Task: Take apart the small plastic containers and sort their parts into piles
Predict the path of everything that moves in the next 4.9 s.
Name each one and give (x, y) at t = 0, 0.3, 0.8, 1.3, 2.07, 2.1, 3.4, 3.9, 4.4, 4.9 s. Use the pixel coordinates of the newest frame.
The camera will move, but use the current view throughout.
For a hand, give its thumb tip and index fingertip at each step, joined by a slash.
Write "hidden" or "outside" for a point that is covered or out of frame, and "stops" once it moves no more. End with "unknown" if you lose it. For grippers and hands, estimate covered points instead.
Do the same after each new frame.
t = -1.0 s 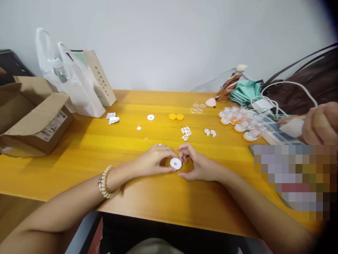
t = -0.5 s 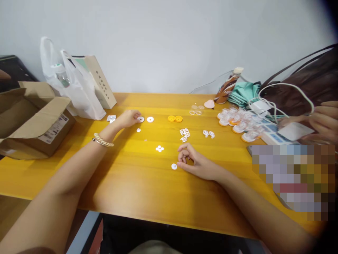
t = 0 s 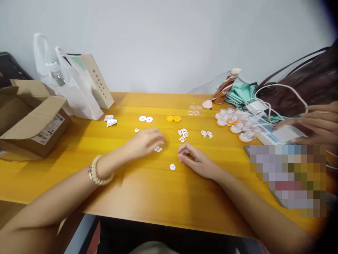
small white round cap: (173, 167) hidden hidden hidden (132, 129) stops
small container with orange base: hidden hidden hidden (197, 158) (182, 161) (182, 161) (173, 160) (172, 168) stops
left hand: (161, 141)/(164, 138) (174, 173)/(176, 170) (168, 167)/(172, 169) (127, 129)/(128, 132) (132, 128)/(133, 127) (133, 128)/(133, 127) (179, 170)/(171, 168) (179, 177)/(174, 172) stops
right hand: (180, 154)/(179, 154) (221, 125)/(222, 122) (243, 134)/(246, 128) (196, 157)/(194, 152) (179, 165)/(181, 149) (178, 166)/(182, 150) (167, 158)/(174, 155) (171, 166)/(173, 148) (172, 168)/(172, 150) (172, 166)/(174, 154)

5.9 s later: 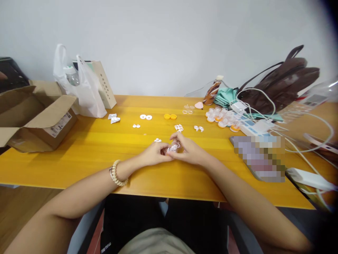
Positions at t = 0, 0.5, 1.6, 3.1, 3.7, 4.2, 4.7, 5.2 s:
small container with orange base: (171, 150) (172, 151) (174, 156) (173, 155) (174, 158) stops
clear plastic lid: (175, 147) (184, 139) (197, 111) (187, 106) stops
white patterned plastic insert: hidden hidden (175, 155) (175, 154) (175, 156) (187, 147) (181, 138) (176, 141)
left hand: (175, 158)/(172, 156) (177, 159)/(172, 155) (175, 163)/(180, 153) (176, 162)/(176, 155) (176, 163)/(178, 160) (176, 165)/(178, 160) (175, 156)/(176, 146) (174, 142)/(174, 141)
right hand: (169, 152)/(172, 143) (176, 142)/(179, 138) (194, 111)/(195, 108) (177, 138)/(182, 140) (171, 155)/(177, 159) (179, 144)/(182, 149) (178, 139)/(177, 139) (175, 143)/(178, 140)

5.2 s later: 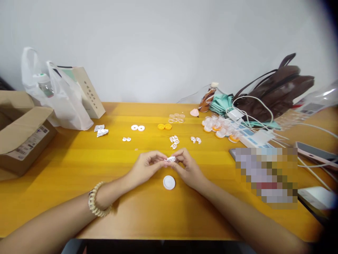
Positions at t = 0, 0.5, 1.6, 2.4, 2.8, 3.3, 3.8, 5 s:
white patterned plastic insert: (171, 159) (167, 162) (167, 163) (166, 161) (165, 161) (167, 165) (166, 166) (159, 157)
left hand: (168, 162)/(168, 160) (166, 165)/(167, 163) (164, 159)/(163, 159) (164, 158)/(164, 160) (164, 157)/(163, 159) (165, 170)/(172, 161) (165, 169)/(169, 165) (159, 162)/(161, 154)
right hand: (170, 162)/(173, 158) (172, 164)/(171, 160) (169, 166)/(165, 160) (169, 161)/(164, 159) (165, 162)/(165, 161) (166, 163)/(167, 164) (165, 163)/(169, 166) (173, 140)/(171, 138)

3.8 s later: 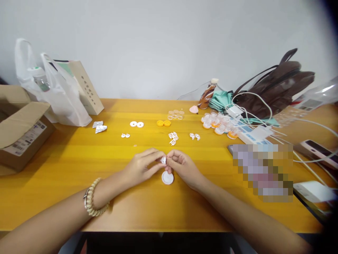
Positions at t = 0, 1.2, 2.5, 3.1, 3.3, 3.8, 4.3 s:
white patterned plastic insert: (164, 161) (157, 152) (159, 150) (160, 153) stops
left hand: (163, 164)/(167, 161) (157, 157)/(159, 150) (159, 152)/(162, 148) (159, 152)/(160, 156) (159, 153)/(161, 157) (160, 153)/(162, 161) (158, 151)/(158, 161)
right hand: (163, 158)/(167, 162) (172, 137)/(169, 135) (166, 144)/(165, 150) (162, 154)/(161, 153) (161, 154)/(160, 156) (164, 152)/(163, 154) (160, 152)/(165, 155)

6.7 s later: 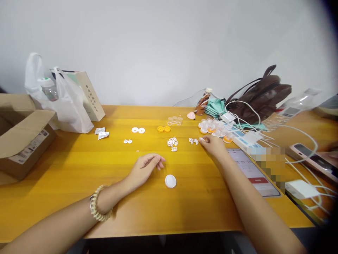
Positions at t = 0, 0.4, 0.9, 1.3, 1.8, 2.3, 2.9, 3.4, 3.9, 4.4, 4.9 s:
white round cover disc: hidden hidden hidden hidden (168, 175) (164, 156) (162, 157) (149, 139) (150, 129) (156, 128) (156, 129)
left hand: (161, 156)/(164, 162) (161, 156)/(164, 163) (170, 177)/(169, 168) (172, 188)/(173, 179) (169, 180)/(169, 171) (160, 155)/(164, 151) (162, 161)/(164, 151) (148, 144)/(149, 133) (150, 131)/(149, 124) (156, 129)/(157, 127) (164, 153)/(167, 151)
right hand: (201, 140)/(201, 140) (200, 141)/(199, 141) (198, 137)/(196, 137) (172, 195)/(173, 176) (171, 186)/(173, 178) (171, 186)/(170, 174) stops

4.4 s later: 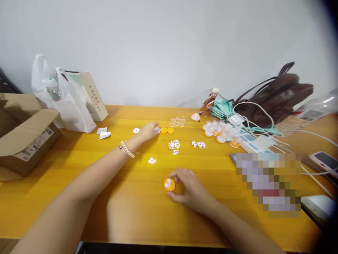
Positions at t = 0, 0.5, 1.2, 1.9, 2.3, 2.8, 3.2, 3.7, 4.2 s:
tiny white gear: hidden hidden (164, 187) (146, 161) stops
tiny white gear: hidden hidden hidden hidden (164, 188) (162, 188) (161, 187) (156, 174) (151, 162)
left hand: (157, 131)/(159, 128) (164, 157)/(166, 155) (168, 184)/(171, 186) (146, 160)/(145, 163) (151, 163)/(152, 164) (167, 188)/(166, 188) (163, 188)/(161, 187) (163, 182)/(162, 183) (148, 164)/(148, 165)
right hand: (171, 191)/(170, 181) (170, 192)/(171, 180) (167, 193)/(169, 185) (168, 193)/(168, 184) (168, 193)/(168, 184) (166, 194)/(172, 186) stops

